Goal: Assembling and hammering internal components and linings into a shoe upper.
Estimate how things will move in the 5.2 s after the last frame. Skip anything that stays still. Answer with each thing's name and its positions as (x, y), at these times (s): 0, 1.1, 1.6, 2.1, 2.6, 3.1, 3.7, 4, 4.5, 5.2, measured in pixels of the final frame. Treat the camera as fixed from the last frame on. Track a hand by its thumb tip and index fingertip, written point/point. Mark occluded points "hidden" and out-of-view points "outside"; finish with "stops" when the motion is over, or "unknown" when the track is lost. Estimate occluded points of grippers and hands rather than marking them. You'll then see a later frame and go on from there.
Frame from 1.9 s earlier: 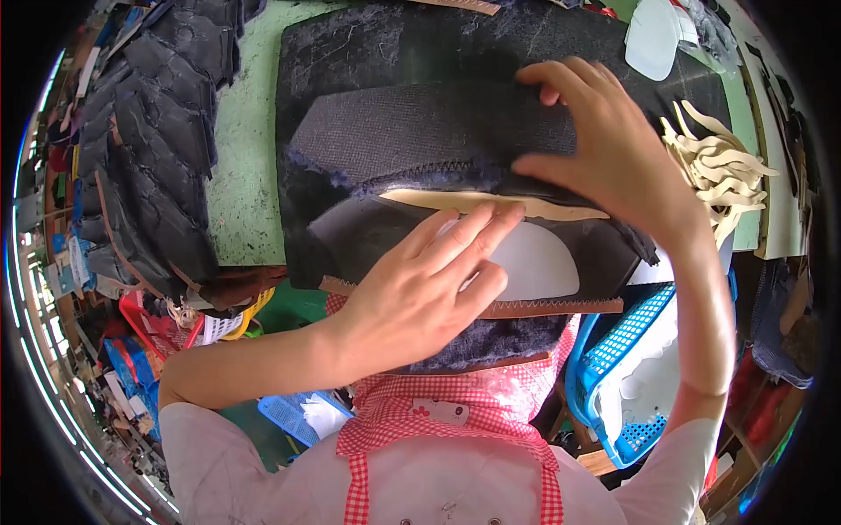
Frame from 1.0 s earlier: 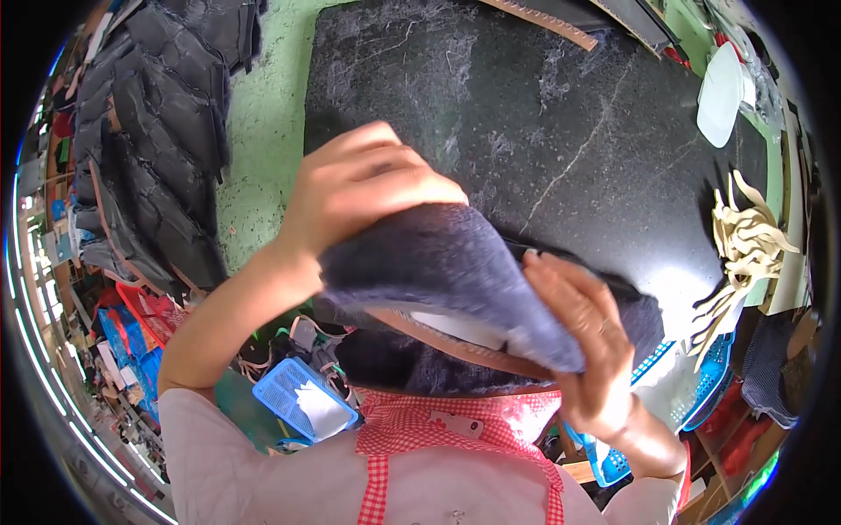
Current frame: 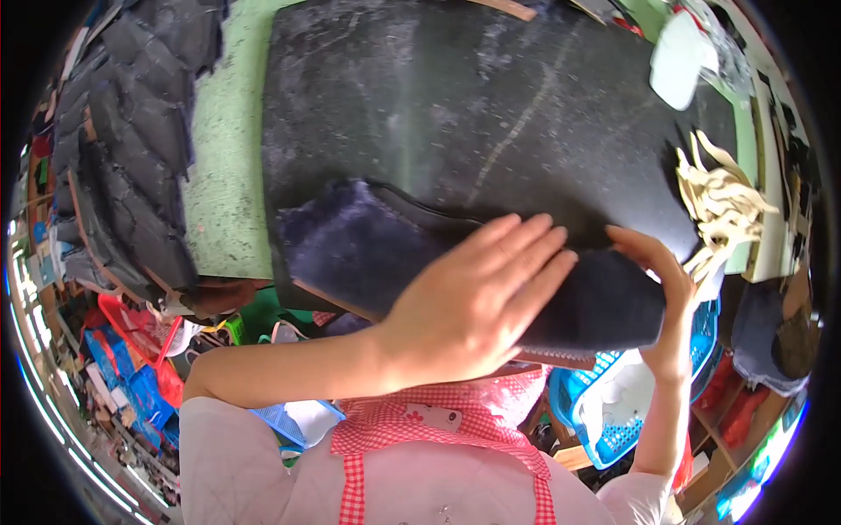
dark fur-lined shoe upper: (467, 282) (508, 349) (436, 353) stops
dark fur-lined shoe upper: hidden outside outside outside (374, 131) (374, 131) (374, 131) (399, 140) (436, 146) (452, 324)
dark fur-lined shoe upper: (532, 5) (532, 5) (532, 5) outside outside stops
white notched heel stiffener: (677, 60) (677, 60) (677, 60) (677, 60) (694, 58) (648, 81) (581, 116) (523, 150) (485, 150) (458, 373)
white notched heel stiffener: hidden hidden hidden hidden hidden (623, 107) (649, 88) stops
left hand: (519, 323)/(567, 251) (528, 377)/(556, 370) outside unknown
right hand: (613, 280)/(616, 239) (707, 274)/(708, 261) (658, 84)/(653, 51) outside (668, 92)/(673, 73) (693, 72)/(667, 73) (642, 139)/(604, 102) (532, 202)/(530, 154) (474, 219)/(480, 168) (541, 349)/(609, 297)

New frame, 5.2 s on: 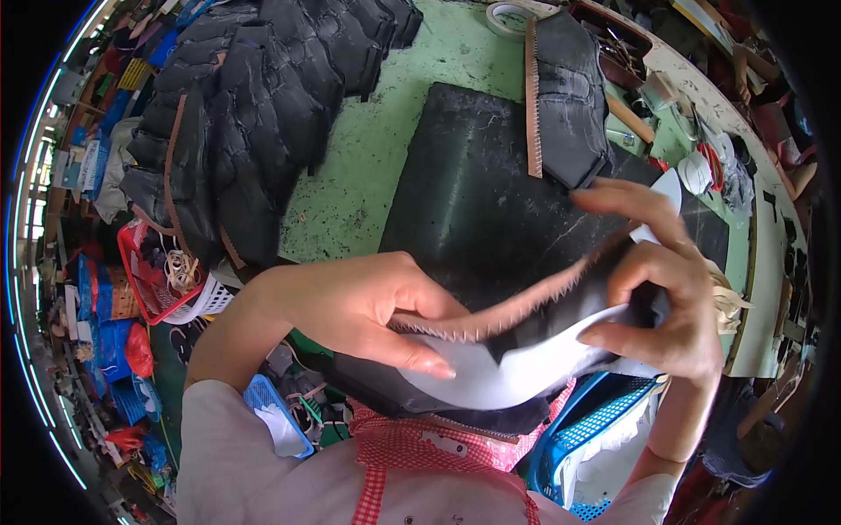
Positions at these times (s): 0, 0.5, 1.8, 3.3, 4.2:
dark fur-lined shoe upper: (506, 341) (506, 345) (519, 311) stops
white notched heel stiffener: (513, 367) (504, 363) (581, 344) stops
left hand: (437, 376)/(464, 347) (487, 374)/(488, 351) (551, 366)/(547, 420) (682, 299)/(701, 298) (674, 319)/(692, 306)
right hand: (581, 335)/(619, 299) (554, 353)/(560, 335) (644, 306)/(647, 291) (695, 321)/(701, 311) (742, 341)/(741, 332)

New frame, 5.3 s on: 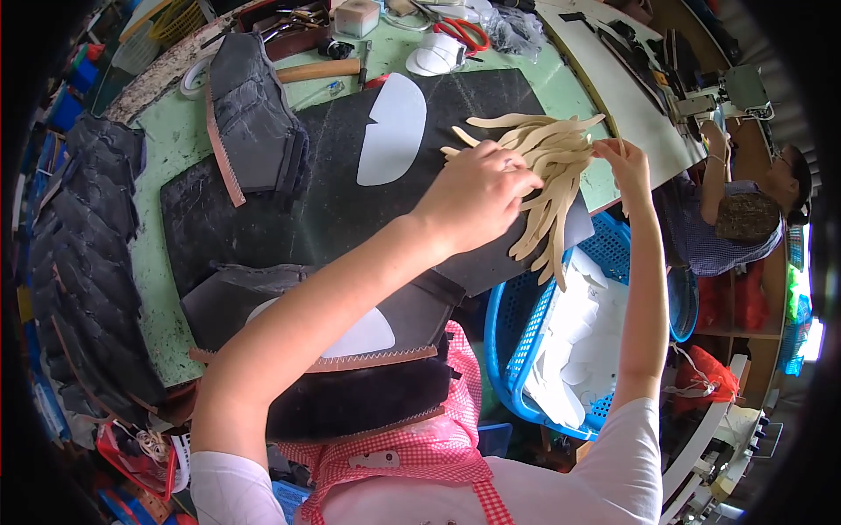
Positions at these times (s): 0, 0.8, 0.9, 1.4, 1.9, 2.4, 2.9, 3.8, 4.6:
beige foam strip: (585, 151) (605, 158) (604, 166) (600, 166) (595, 168) (597, 176) (593, 180) (592, 179) (540, 186)
left hand: (517, 198)/(533, 180) (583, 156)/(582, 153) (582, 156)/(581, 154) (579, 152)/(575, 157) (585, 160)/(579, 158) (579, 152)/(576, 155) (577, 153)/(574, 158) (581, 158)/(579, 164) (500, 111)/(514, 106)
right hand: (594, 142)/(595, 145) (596, 158)/(597, 150) (593, 164)/(596, 158) (586, 165)/(589, 151) (586, 166)/(590, 152) (589, 168)/(591, 154) (588, 165)/(590, 154) (588, 164)/(591, 154) (524, 193)/(513, 183)

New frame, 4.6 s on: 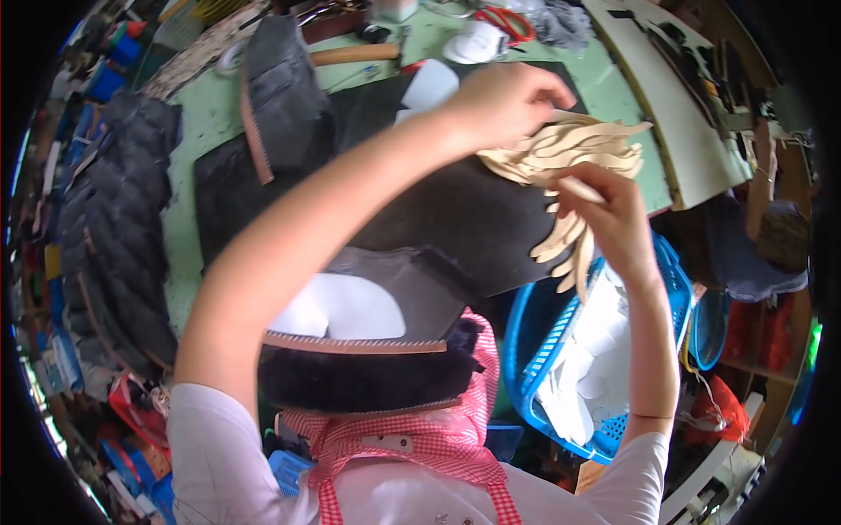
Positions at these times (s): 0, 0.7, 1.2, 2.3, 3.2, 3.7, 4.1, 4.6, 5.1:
beige foam strip: (578, 189) (396, 265) (304, 270) (351, 269) (338, 271) stops
left hand: (544, 107)/(559, 103) (281, 318)/(293, 306) (297, 330)/(306, 306) (373, 329)/(390, 280) (390, 320)/(406, 266) (392, 321)/(406, 266) (395, 316)/(408, 257) (399, 315)/(412, 257) (396, 310)/(414, 253)
right hand: (561, 194)/(551, 183) (413, 264)/(409, 257) (324, 268)/(329, 260) (437, 252)/(438, 244) (446, 240)/(438, 224) (443, 257)/(432, 247) (443, 252)/(429, 246) (445, 253)/(441, 244) (455, 216)/(455, 193)

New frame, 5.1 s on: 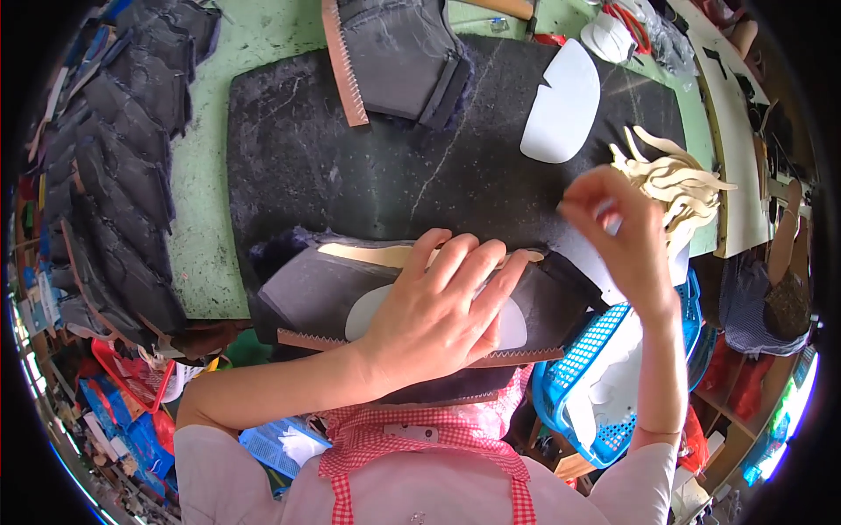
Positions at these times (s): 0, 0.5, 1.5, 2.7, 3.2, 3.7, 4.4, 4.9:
dark fur-lined shoe upper: (420, 299) (420, 299) (380, 256) (369, 316) (399, 312) (412, 309) (402, 374) (389, 399)
dark fur-lined shoe upper: (397, 55) (397, 55) (397, 55) (397, 55) (397, 55) (397, 55) (397, 55) (389, 16)
white notched heel stiffener: (561, 104) (584, 204) (569, 96) (569, 96) (569, 96) (569, 96) (569, 96) (592, 60)
beige foam strip: (427, 256) (441, 267) (441, 267) hidden hidden hidden hidden hidden
left hand: (481, 311)/(523, 254) (363, 275)/(375, 215) (397, 331)/(398, 315) (282, 262)/(312, 257) (469, 376)/(481, 275) (467, 344)/(497, 279) (438, 437)/(471, 413) (375, 4)/(337, 7)
right hand: (567, 220)/(573, 194) (628, 148)/(596, 88) (483, 308)/(470, 265) (417, 350)/(374, 307) (565, 299)/(567, 235) (533, 268)/(514, 252) (550, 269)/(544, 255) (616, 94)/(620, 84)

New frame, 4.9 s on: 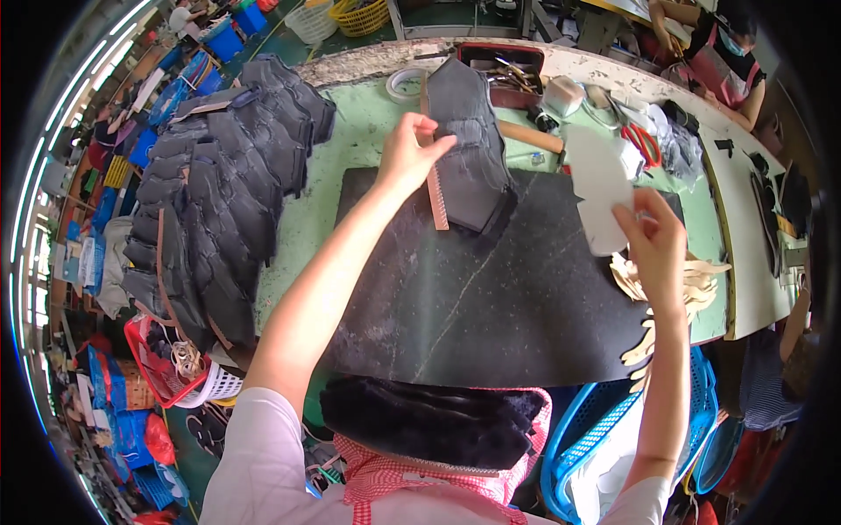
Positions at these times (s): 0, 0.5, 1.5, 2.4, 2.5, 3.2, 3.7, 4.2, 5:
dark fur-lined shoe upper: (467, 144) (451, 153) (375, 237) (455, 258) (457, 258) (436, 368) (454, 368) (490, 251) (522, 190)
white notched heel stiffener: (599, 188) (581, 237) (515, 256) (492, 253) (494, 254) (454, 383) (467, 385) (468, 316) (464, 175)
left hand: (458, 135)/(430, 130) (412, 167)/(418, 141) (343, 230)/(359, 217) (427, 262)/(449, 256) (428, 263)/(452, 256) (396, 386)/(423, 366) (435, 391)/(439, 364) (431, 278)/(449, 255) (427, 207)/(414, 196)
right hand: (618, 212)/(622, 203) (599, 253)/(604, 236) (571, 419)/(573, 408) (506, 275)/(519, 243) (506, 272)/(520, 240) (516, 353)/(538, 304) (489, 381)/(500, 356) (529, 299)/(529, 284) (627, 251)/(683, 211)

